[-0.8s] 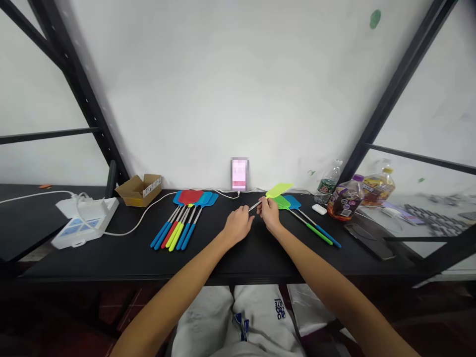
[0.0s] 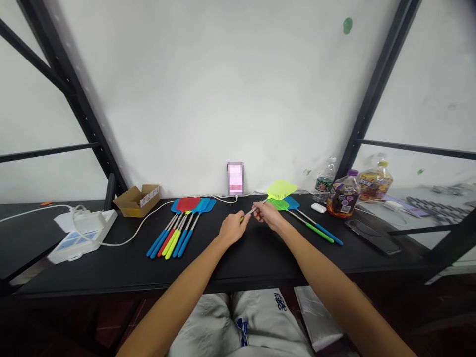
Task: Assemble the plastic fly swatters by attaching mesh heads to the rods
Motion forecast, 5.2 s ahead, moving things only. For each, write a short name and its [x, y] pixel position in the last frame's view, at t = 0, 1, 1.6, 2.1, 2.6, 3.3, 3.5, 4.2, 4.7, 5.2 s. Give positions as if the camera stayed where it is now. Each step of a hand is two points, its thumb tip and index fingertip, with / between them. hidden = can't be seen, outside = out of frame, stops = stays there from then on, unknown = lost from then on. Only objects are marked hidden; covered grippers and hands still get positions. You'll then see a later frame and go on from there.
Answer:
yellow fly swatter: [271, 196] [269, 199] [252, 220] [251, 219] [242, 219] [241, 213] [242, 213] [241, 214] [243, 216] [253, 199]
yellow swatter handle grip: [242, 219] [243, 221] [230, 213] [231, 211] hidden hidden hidden hidden hidden [227, 207]
left hand: [250, 216]/[245, 223] [248, 220]/[245, 224] [237, 208]/[232, 206] [236, 209]/[231, 211] [231, 210]/[224, 212] [233, 207]/[222, 212] [233, 207]/[222, 212] [232, 206]/[221, 208] [236, 207]/[224, 208] [229, 212]/[229, 207]
right hand: [253, 202]/[254, 208] [267, 200]/[265, 204] [257, 222]/[257, 228] [255, 224]/[260, 228] [253, 211]/[264, 219] [250, 218]/[254, 223] [251, 217]/[255, 222] [250, 220]/[252, 224] [249, 220]/[251, 222] [259, 203]/[260, 203]

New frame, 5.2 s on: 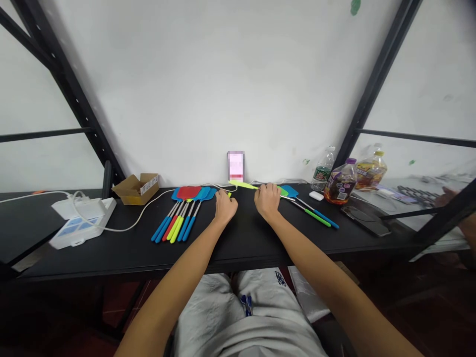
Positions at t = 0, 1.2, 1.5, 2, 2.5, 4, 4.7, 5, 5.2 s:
yellow fly swatter: [254, 187] [287, 180] [287, 182] [285, 181] [278, 182] [211, 156] [188, 195] stops
yellow swatter handle grip: [228, 195] [241, 200] [242, 202] [245, 204] [245, 204] hidden hidden hidden hidden
green fly swatter: [291, 200] [291, 200] [291, 200] [291, 200] [291, 200] [291, 200] [291, 200] [276, 198] [274, 200]
left hand: [230, 199]/[230, 195] [242, 202]/[244, 206] [246, 203]/[245, 208] [248, 205]/[248, 209] [248, 205]/[249, 209] [208, 185]/[209, 186] [183, 209]/[176, 207] stops
right hand: [260, 190]/[261, 191] [280, 180]/[268, 188] [282, 180]/[269, 189] [279, 181]/[267, 189] [272, 183]/[262, 191] [271, 185]/[272, 191] [278, 198]/[287, 195] [279, 204]/[283, 196] [279, 206]/[281, 199]

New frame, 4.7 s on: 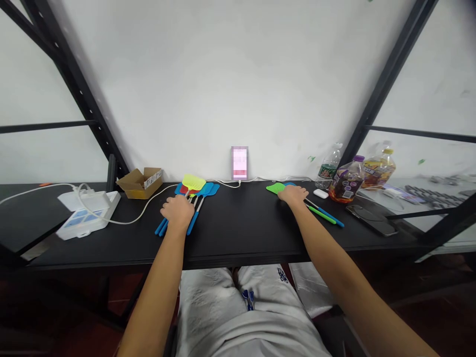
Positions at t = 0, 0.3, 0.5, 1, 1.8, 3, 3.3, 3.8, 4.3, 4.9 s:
green fly swatter: [283, 191] [280, 194] [278, 196] [266, 183] [288, 183] [292, 180] [291, 180] [296, 181] [299, 180] [293, 178]
green swatter handle grip: [321, 214] [321, 214] [320, 214] [301, 203] [257, 201] [263, 206] [264, 206] [263, 207] [260, 208] [248, 196]
left hand: [186, 203]/[179, 201] [185, 204]/[178, 200] [186, 204]/[177, 200] [226, 197]/[222, 204] [255, 207]/[249, 206] [261, 213]/[255, 214] [261, 213]/[255, 214] [261, 213]/[254, 213] [255, 212]/[250, 212] [243, 200]/[240, 200]
right hand: [281, 194]/[290, 191] [282, 201]/[287, 193] [282, 202]/[284, 195] [267, 186]/[268, 185] [280, 176]/[281, 182] [282, 179]/[287, 182] [282, 179]/[287, 182] [285, 180]/[291, 182] [290, 180]/[296, 182] [284, 176]/[288, 181]

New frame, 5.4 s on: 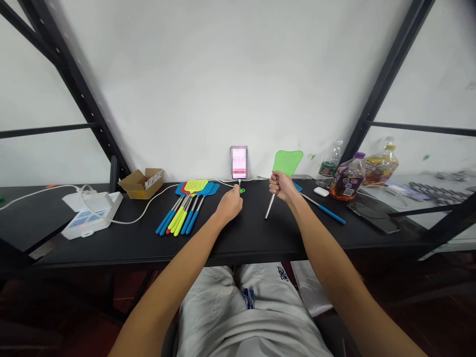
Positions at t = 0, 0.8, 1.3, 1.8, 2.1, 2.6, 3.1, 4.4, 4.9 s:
green fly swatter: [282, 172] [250, 196] [246, 200] stops
green swatter handle grip: [242, 191] [231, 189] hidden hidden hidden hidden hidden hidden hidden
left hand: [238, 197]/[241, 193] [233, 191]/[230, 189] [230, 189]/[225, 188] [231, 190]/[225, 191] [231, 189]/[226, 192] [230, 189]/[225, 193] [227, 189]/[222, 192] [230, 190]/[224, 195] [231, 190]/[225, 198]
right hand: [272, 173]/[278, 178] [251, 201]/[253, 202] [249, 204]/[247, 205] [244, 204]/[251, 206] [244, 206]/[252, 206] [247, 204]/[248, 208] [247, 198]/[253, 205] [249, 203]/[252, 204] [249, 201]/[252, 203]

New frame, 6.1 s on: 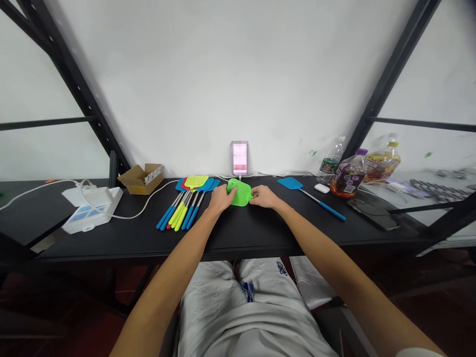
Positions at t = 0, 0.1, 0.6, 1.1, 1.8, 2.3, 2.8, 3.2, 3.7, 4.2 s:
green fly swatter: [249, 195] [249, 195] [256, 184] [291, 172] [293, 179] [294, 178] [287, 180] [282, 181] [276, 181] [277, 173]
green swatter handle grip: hidden hidden [228, 186] [242, 195] [246, 196] [249, 195] [251, 197] [252, 196] [249, 196] [253, 195]
left hand: [236, 188]/[230, 193] [236, 189]/[230, 192] [234, 186]/[229, 187] [243, 194]/[240, 199] [246, 196]/[244, 200] [249, 196]/[249, 200] [251, 198]/[250, 202] [251, 198]/[249, 203] [252, 197]/[250, 200] [258, 196]/[255, 203]
right hand: [251, 202]/[256, 200] [252, 201]/[257, 200] [255, 191]/[258, 193] [281, 163]/[275, 173] [286, 173]/[281, 176] [288, 172]/[282, 176] [279, 174]/[274, 181] [272, 176]/[269, 183] [265, 176]/[261, 184] [270, 169]/[267, 182]

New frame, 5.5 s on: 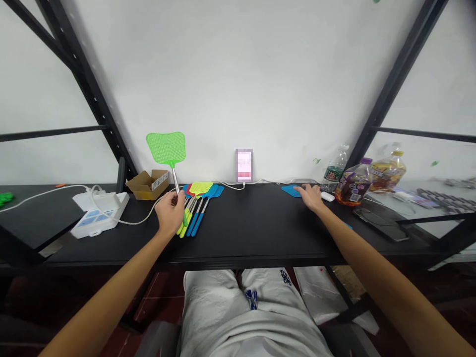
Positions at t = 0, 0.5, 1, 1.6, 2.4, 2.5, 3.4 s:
green fly swatter: [172, 164] [190, 191] stops
blue fly swatter: [297, 194] [297, 194] [314, 207] [287, 185] [285, 180] [286, 181] [291, 183]
left hand: [183, 193]/[184, 201] [188, 208]/[180, 216] [187, 208]/[179, 213] [196, 199]/[192, 205] [264, 209]/[260, 210] [264, 209]/[262, 211] [270, 215]/[267, 216]
right hand: [296, 187]/[303, 186] [299, 204]/[317, 202] [307, 215]/[313, 204] [282, 196]/[280, 194] [273, 180]/[279, 184] [274, 180]/[280, 184] [279, 185]/[285, 183]

